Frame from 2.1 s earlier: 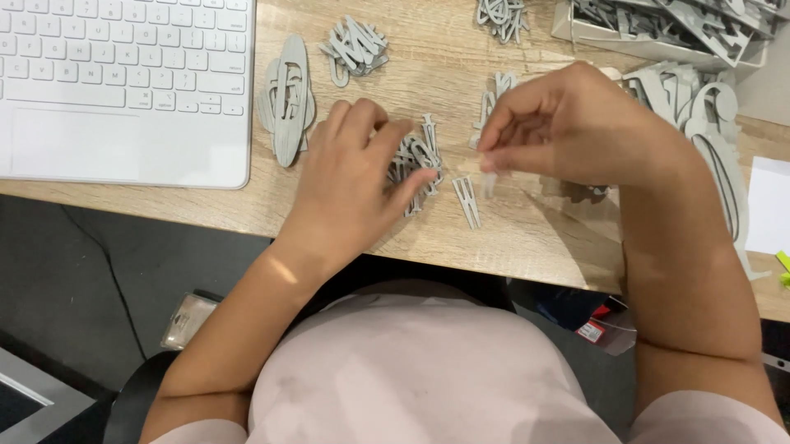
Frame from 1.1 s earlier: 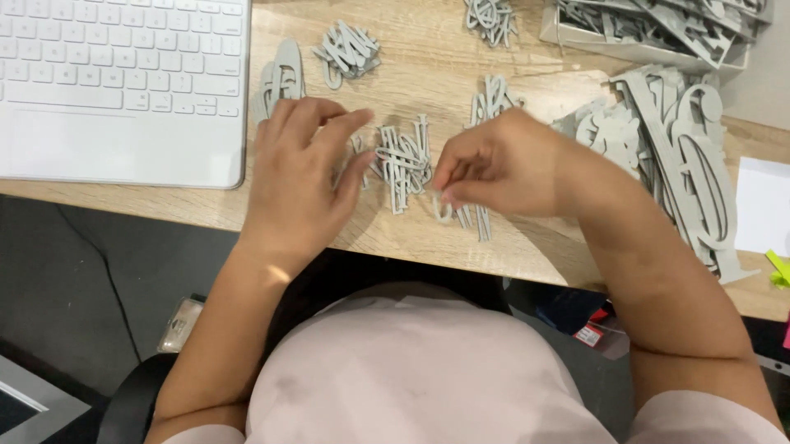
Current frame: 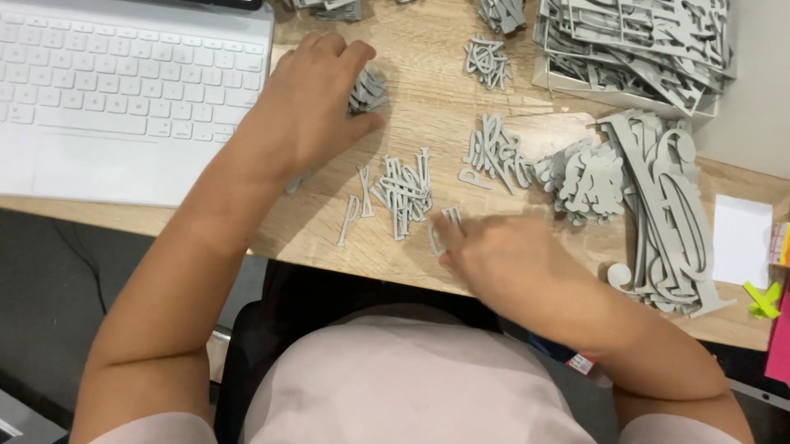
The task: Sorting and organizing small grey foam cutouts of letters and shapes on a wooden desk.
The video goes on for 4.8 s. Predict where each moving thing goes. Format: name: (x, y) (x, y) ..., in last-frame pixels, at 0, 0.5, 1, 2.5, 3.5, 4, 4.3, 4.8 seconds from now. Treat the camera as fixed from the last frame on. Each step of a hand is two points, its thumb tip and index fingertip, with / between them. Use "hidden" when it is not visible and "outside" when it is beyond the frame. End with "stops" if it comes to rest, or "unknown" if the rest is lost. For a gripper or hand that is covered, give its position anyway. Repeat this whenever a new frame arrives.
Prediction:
grey foam letter O: hidden hidden hidden hidden (425, 161) (432, 165) (431, 162) (452, 175)
left hand: (381, 117)/(367, 55) (351, 68)/(355, 38) (355, 82)/(361, 55) (396, 219)/(386, 167) (419, 218)/(398, 164) (390, 191)/(384, 154) (369, 185)/(370, 164) (394, 211)/(398, 178)
right hand: (446, 257)/(442, 211) (447, 264)/(440, 223) (445, 266)/(439, 228) (415, 202)/(422, 193) (430, 189)/(425, 179) (488, 166)/(473, 157) (432, 180)/(435, 158) (452, 187)/(443, 164)

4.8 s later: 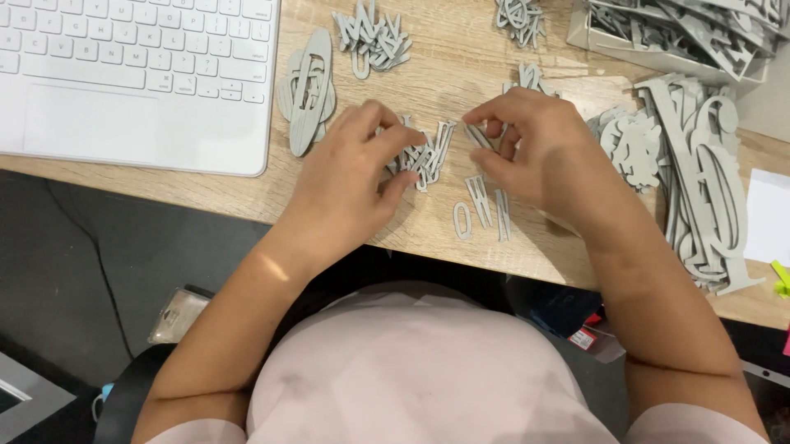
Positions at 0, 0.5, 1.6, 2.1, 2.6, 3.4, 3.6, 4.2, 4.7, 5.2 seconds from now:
grey foam letter H: hidden hidden hidden hidden hidden (441, 151) (430, 117) (415, 98) stops
grey foam letter K: hidden hidden hidden hidden hidden (406, 166) (406, 166) (412, 167) (419, 168) (372, 131)
left hand: (415, 176)/(420, 141) (426, 161)/(426, 150) (414, 200)/(403, 116) (406, 195)/(385, 124) (354, 216)/(338, 153) (370, 214)/(371, 146) (353, 212)/(342, 140) (428, 193)/(398, 134) (416, 156)/(415, 151) (362, 101)/(377, 98)
right hand: (476, 152)/(466, 127) (465, 137)/(472, 134) (471, 48)/(470, 73) (415, 175)/(420, 140) (427, 164)/(430, 157) (452, 165)/(460, 166) (442, 124)/(438, 100) (438, 216)/(432, 155) (460, 175)/(466, 165) (465, 163)/(456, 162)

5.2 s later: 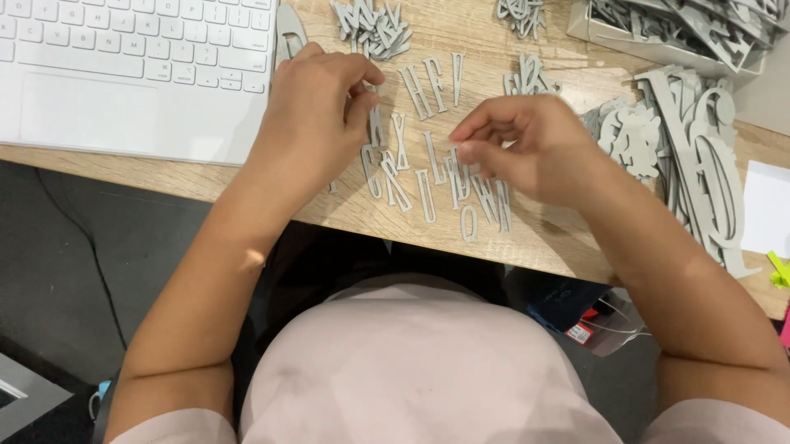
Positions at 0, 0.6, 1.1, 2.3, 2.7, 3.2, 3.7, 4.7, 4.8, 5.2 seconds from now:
grey foam letter D: hidden hidden hidden hidden hidden hidden (464, 164) (498, 140) (516, 137) (513, 128)
grey foam letter Z: (396, 185) (396, 185) (396, 185) (418, 218) (407, 206) stops
left hand: (364, 93)/(379, 90) (349, 92)/(371, 82) (395, 198)/(378, 171) (423, 239)/(415, 235) (415, 171)/(405, 177) (417, 177)/(406, 177) (470, 196)/(444, 142) (488, 122)/(490, 120) (507, 119)/(518, 119) (520, 91)/(517, 95)
right hand: (466, 156)/(457, 155) (558, 106)/(535, 100) (596, 77)/(582, 70) (582, 88)/(575, 81) (575, 87)/(573, 82) (574, 92)/(572, 85) (525, 173)/(505, 150) (545, 106)/(501, 100) (552, 94)/(523, 93) (572, 29)/(540, 21)

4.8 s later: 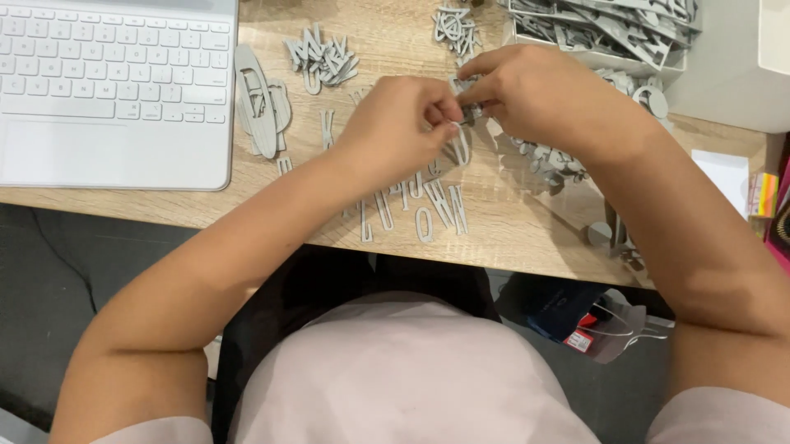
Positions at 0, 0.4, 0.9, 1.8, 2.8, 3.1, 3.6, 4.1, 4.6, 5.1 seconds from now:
left hand: (448, 129)/(459, 128) (457, 103)/(455, 108) outside (271, 155)/(258, 139) (193, 139)/(199, 151) (198, 138)/(202, 151) (259, 156)/(237, 156) (352, 212)/(310, 162) (346, 211)/(313, 157) (343, 209)/(317, 160)
right hand: (493, 104)/(468, 106) (497, 45)/(470, 41) (484, 33)/(454, 38) (603, 23)/(581, 6) (602, 26)/(570, 14) (601, 28)/(565, 11) (602, 33)/(562, 16) (599, 20)/(576, 11) (596, 33)/(573, 13) (585, 36)/(575, 14)

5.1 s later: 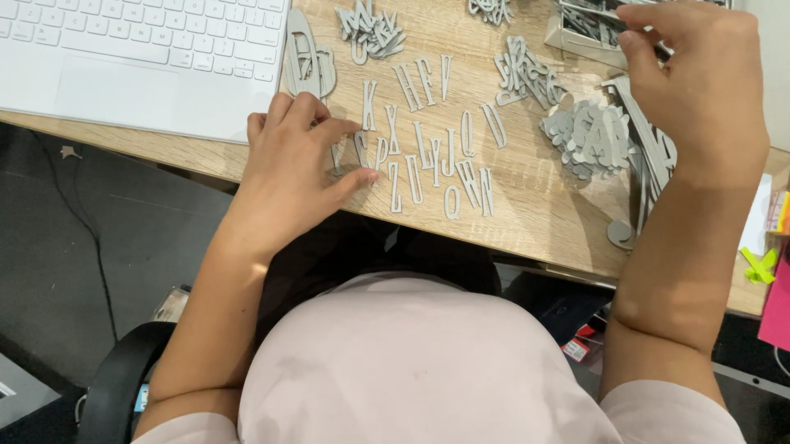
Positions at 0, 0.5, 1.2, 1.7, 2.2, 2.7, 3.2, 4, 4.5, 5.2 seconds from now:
grey foam letter F: (425, 81) (425, 81) (425, 81) (425, 81) (425, 81) (425, 81) (425, 81) (425, 81) (432, 76) (412, 120)
grey foam letter C: (360, 149) (362, 149) (345, 154) (351, 217) (410, 268) (393, 261) (390, 258) (346, 228) (335, 205) (413, 137)
grey foam letter D: (492, 125) (492, 125) (499, 125) (515, 150) (422, 254) (395, 264) (392, 258) (348, 228) (337, 205) (414, 138)
left hand: (379, 178)/(357, 129) (373, 178)/(357, 131) (335, 144)/(327, 140) (342, 205)/(334, 209) (411, 270)/(407, 265) (390, 252)/(389, 245) (389, 261)/(390, 252) (340, 224)/(332, 220) (328, 201)/(317, 199) (417, 128)/(409, 128)
right hand: (630, 36)/(622, 13) (540, 103)/(531, 78) (503, 147)/(491, 112) (518, 176)/(522, 140) (424, 249)/(421, 242) (393, 270)/(401, 253) (395, 264)/(409, 272) (423, 113)/(420, 60) (427, 104)/(436, 62) (424, 121)/(422, 106)

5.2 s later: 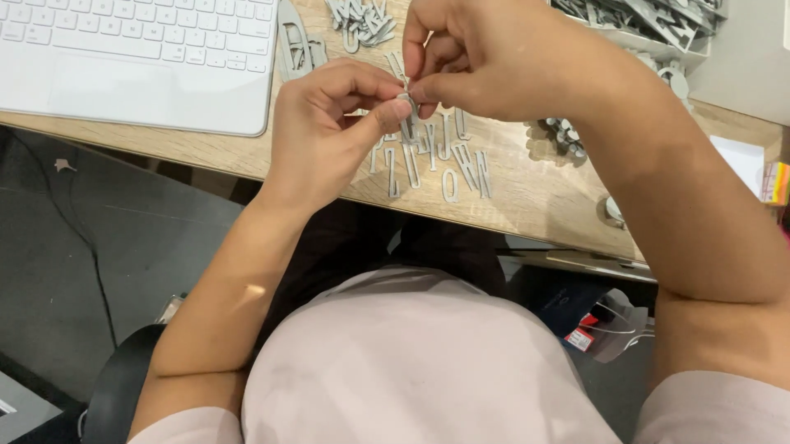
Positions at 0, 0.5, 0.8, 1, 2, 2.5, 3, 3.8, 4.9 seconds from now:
small grey foam letter Q: (449, 185) (449, 185) (449, 185) (449, 185) (449, 185) (519, 68) (512, 46) hidden hidden
grey foam letter F: (406, 96) (388, 88) (343, 77) (272, 71) (296, 98) (294, 103) (298, 102) (280, 95) (305, 99)
grey foam letter C: (407, 113) (382, 88) (341, 74) (273, 70) (292, 108) (290, 115) (302, 117) (301, 116) (308, 108)
grey foam letter D: (409, 115) (384, 90) (342, 76) (275, 72) (293, 109) (291, 116) (304, 118) (302, 117) (309, 109)
left hand: (411, 102)/(403, 104) (383, 71)/(371, 61) (336, 51)/(321, 38) (258, 49)/(245, 42) (282, 96)/(266, 77) (282, 101)/(266, 83) (295, 110)/(278, 92) (295, 109)/(284, 91) (303, 94)/(291, 86)
right hand: (418, 97)/(415, 82) (394, 60)/(392, 57) unknown

